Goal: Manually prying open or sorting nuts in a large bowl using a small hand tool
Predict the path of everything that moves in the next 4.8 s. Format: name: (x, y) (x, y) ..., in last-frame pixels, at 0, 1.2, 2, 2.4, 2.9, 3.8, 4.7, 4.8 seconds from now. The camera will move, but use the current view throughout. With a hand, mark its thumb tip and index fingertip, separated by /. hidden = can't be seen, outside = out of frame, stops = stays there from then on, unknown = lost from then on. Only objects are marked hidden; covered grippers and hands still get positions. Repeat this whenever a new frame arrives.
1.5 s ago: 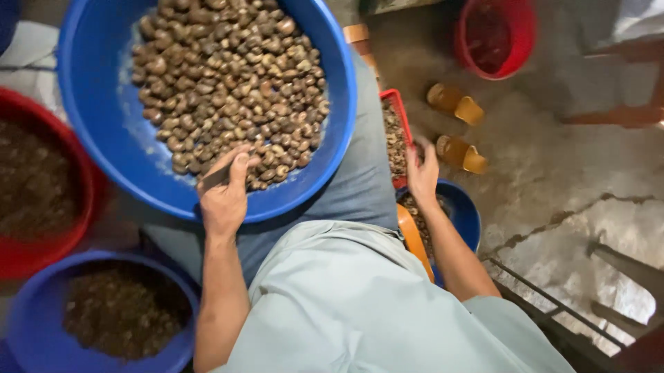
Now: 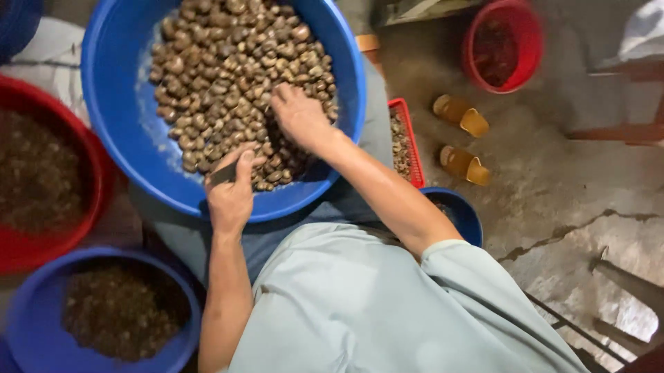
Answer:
right hand: (278, 112)/(277, 104) (270, 145)/(260, 146) (272, 147)/(261, 149) (270, 151)/(261, 142) (267, 156)/(264, 140) (267, 151)/(267, 135) (268, 161)/(274, 142) (270, 160)/(275, 142)

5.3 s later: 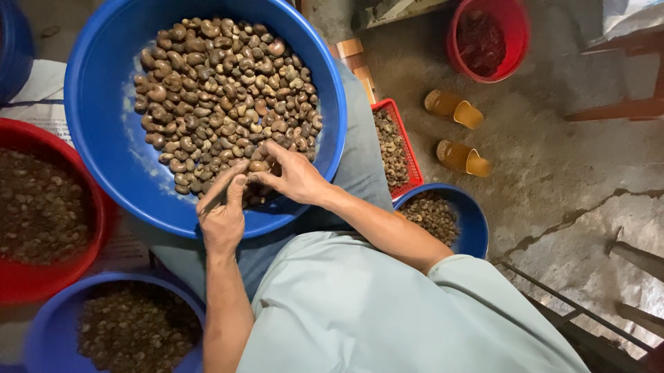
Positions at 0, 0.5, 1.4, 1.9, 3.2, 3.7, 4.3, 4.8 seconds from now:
right hand: (253, 176)/(256, 158) (255, 168)/(249, 158) (253, 173)/(252, 154) (250, 172)/(249, 156) (350, 126)/(347, 115) (292, 102)/(284, 97) (257, 168)/(251, 153) (258, 170)/(250, 155)

